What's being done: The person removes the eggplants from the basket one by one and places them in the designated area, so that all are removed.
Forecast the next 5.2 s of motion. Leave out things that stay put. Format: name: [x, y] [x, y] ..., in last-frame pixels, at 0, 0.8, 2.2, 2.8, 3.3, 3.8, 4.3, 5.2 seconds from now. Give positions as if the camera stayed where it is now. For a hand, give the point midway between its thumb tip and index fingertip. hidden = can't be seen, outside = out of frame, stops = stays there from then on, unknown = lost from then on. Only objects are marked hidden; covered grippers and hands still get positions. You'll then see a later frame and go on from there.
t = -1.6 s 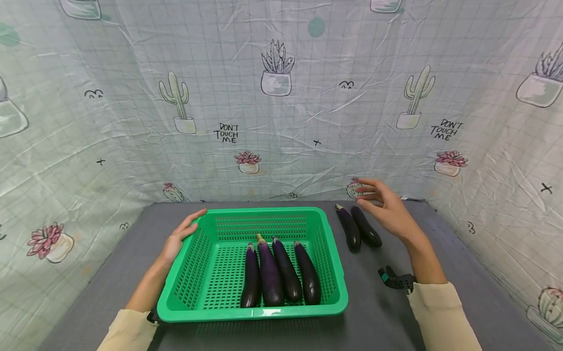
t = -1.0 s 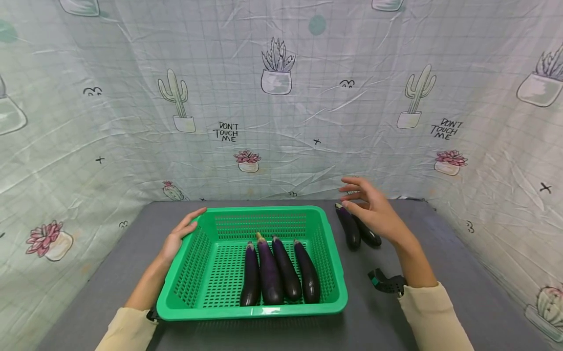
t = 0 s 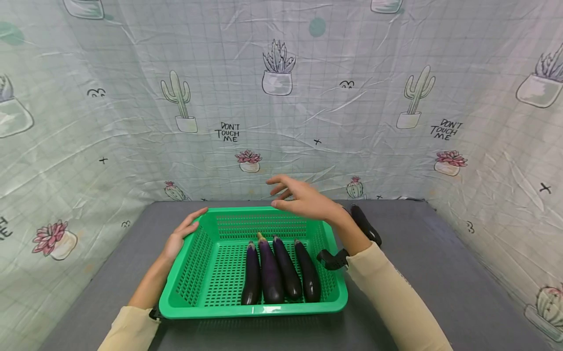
slim dark purple eggplant: [252, 276] [252, 276] [252, 276] [246, 276] [246, 275] [245, 271] [243, 252] [243, 224]
right hand: [266, 193] [240, 230] [233, 261] [232, 268] [231, 267] [230, 260] [233, 240] [236, 213]

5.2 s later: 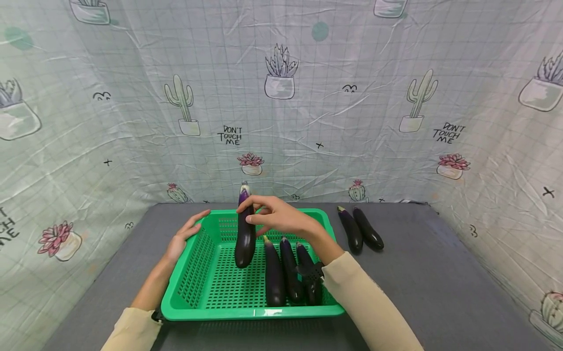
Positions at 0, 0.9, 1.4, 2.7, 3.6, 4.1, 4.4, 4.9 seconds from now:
slim dark purple eggplant: [245, 227] [264, 209] [286, 209] [328, 199] [370, 201] [382, 203] [389, 205] [384, 215]
right hand: [239, 216] [260, 200] [279, 203] [324, 197] [365, 200] [377, 203] [384, 204] [382, 213]

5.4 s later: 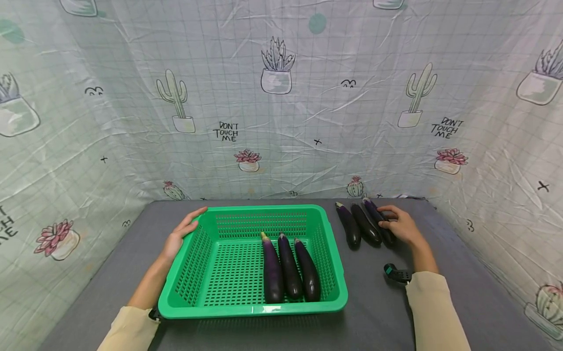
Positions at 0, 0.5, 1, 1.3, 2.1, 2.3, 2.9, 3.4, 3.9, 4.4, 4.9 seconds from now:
right hand: [377, 216] [376, 217] [376, 217] [379, 211] [371, 194] [363, 191] [334, 190] [318, 195] [283, 205] [259, 223] [257, 244]

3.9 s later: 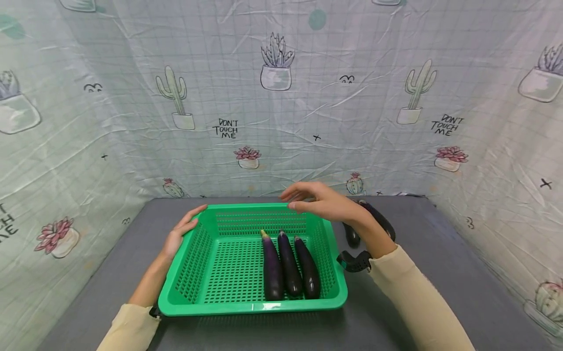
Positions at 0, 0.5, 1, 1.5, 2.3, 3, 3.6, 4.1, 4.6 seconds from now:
large purple eggplant with green stem: [272, 267] [272, 267] [272, 267] [272, 267] [270, 268] [267, 257] [266, 246] [267, 237] [273, 227]
right hand: [283, 203] [259, 221] [257, 242] [257, 256] [258, 268] [255, 254] [253, 244] [253, 235] [261, 224]

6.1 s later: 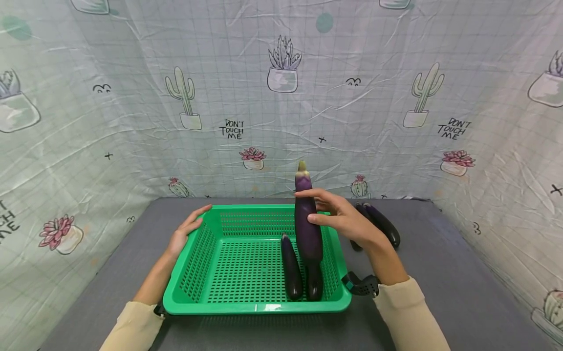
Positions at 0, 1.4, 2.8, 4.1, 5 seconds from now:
large purple eggplant with green stem: [306, 215] [334, 206] [382, 191] [405, 204] [402, 221]
right hand: [300, 207] [329, 202] [375, 189] [402, 201] [400, 217]

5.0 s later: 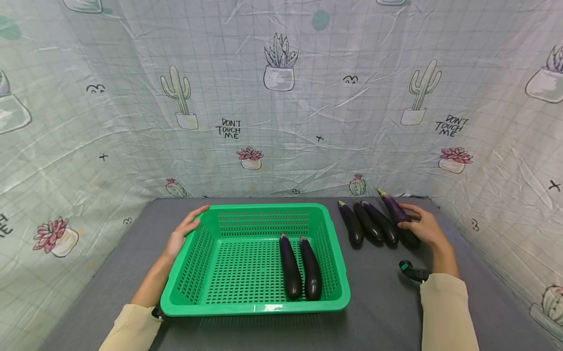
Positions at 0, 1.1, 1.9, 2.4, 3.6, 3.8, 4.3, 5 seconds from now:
right hand: [398, 215] [398, 209] [370, 186] [344, 189] [302, 212] [295, 213] [280, 226] [272, 256]

